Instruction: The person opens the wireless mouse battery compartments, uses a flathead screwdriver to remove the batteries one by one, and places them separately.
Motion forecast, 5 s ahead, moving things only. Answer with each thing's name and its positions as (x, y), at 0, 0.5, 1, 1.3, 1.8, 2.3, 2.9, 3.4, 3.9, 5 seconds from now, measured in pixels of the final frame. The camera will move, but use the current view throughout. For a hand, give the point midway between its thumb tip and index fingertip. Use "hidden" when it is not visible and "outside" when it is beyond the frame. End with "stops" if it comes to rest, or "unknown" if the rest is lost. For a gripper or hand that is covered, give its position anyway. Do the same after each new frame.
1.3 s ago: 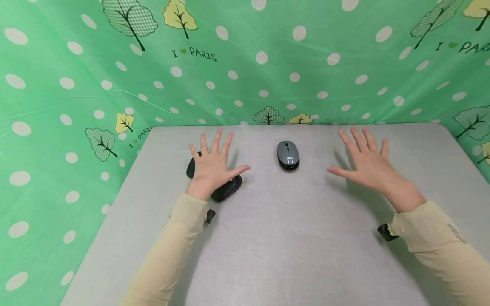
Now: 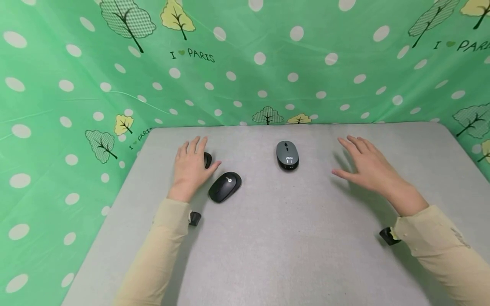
black wireless mouse: (204, 162) (204, 162) (204, 162) (200, 164) (199, 164) (203, 158) (221, 153) (240, 158) (256, 165) (274, 177)
left hand: (209, 149) (200, 151) (196, 156) (195, 160) (194, 162) (197, 155) (214, 150) (232, 154) (249, 161) (264, 172)

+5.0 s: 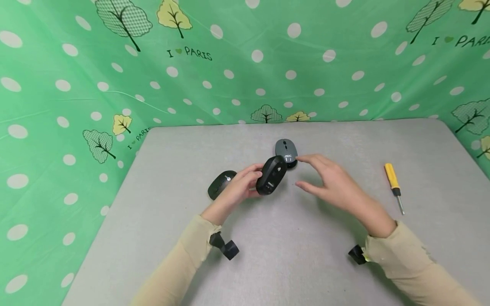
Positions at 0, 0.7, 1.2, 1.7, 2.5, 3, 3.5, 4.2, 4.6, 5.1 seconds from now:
black wireless mouse: (271, 175) (279, 183) (281, 186) (284, 186) (284, 186) (286, 183) (288, 184) stops
black battery cover: hidden (287, 171) (290, 174) (292, 173) (291, 173) (293, 171) (295, 172) (297, 170) (297, 168) (303, 165)
left hand: (263, 170) (272, 178) (272, 181) (274, 184) (274, 183) (276, 180) (277, 178) (278, 181) stops
right hand: (295, 171) (286, 175) (289, 177) (287, 176) (287, 174) (290, 171) (290, 171) (295, 170) (300, 167) (308, 164)

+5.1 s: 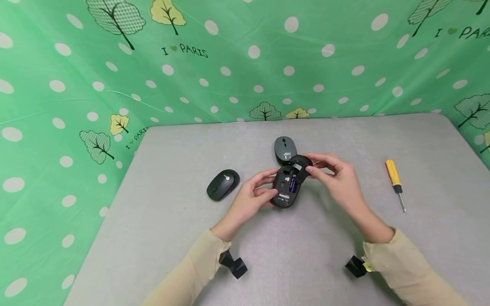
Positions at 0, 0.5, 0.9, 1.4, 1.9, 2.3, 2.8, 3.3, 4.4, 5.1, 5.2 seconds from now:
black battery cover: (302, 164) (312, 159) (322, 155) (337, 147) (352, 139) (350, 147) stops
right hand: (307, 162) (316, 157) (326, 153) (344, 143) (358, 134) (357, 142) (359, 143) (364, 144) (398, 155) (401, 166) (400, 167)

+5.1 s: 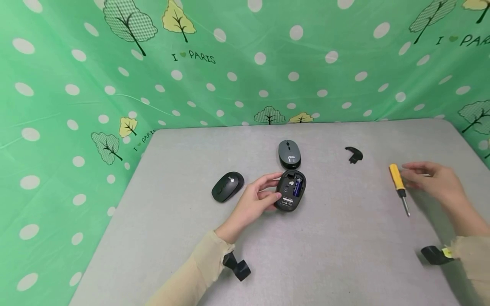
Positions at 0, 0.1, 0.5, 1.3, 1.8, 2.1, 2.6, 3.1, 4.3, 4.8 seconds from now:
yellow-handled screwdriver: (400, 187) (400, 187) (399, 187) (390, 185) (371, 181) (359, 179) (347, 171) (341, 165) (346, 165) (345, 168)
right hand: (405, 170) (403, 171) (400, 173) (389, 173) (372, 169) (361, 167) (349, 162) (343, 159) (346, 164) (346, 166)

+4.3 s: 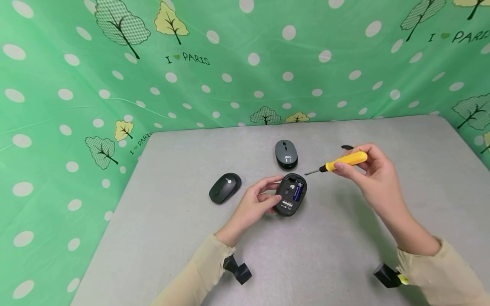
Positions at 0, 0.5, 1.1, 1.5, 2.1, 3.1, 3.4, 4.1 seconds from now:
yellow-handled screwdriver: (336, 164) (336, 167) (332, 171) (327, 174) (335, 169) (363, 165) (372, 169) (375, 189)
right hand: (341, 163) (341, 164) (332, 169) (327, 176) (338, 164) (367, 159) (376, 162) (375, 181)

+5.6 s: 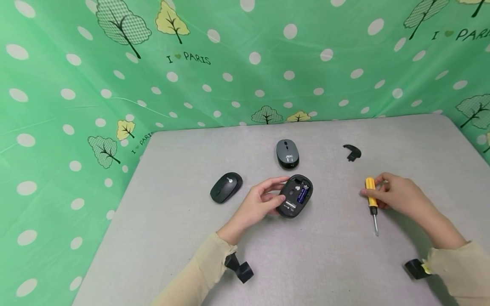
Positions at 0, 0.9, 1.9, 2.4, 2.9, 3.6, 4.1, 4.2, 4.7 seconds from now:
right hand: (367, 190) (357, 184) (310, 190) (306, 193) (307, 193) (307, 193) (306, 192) (307, 192) (316, 184)

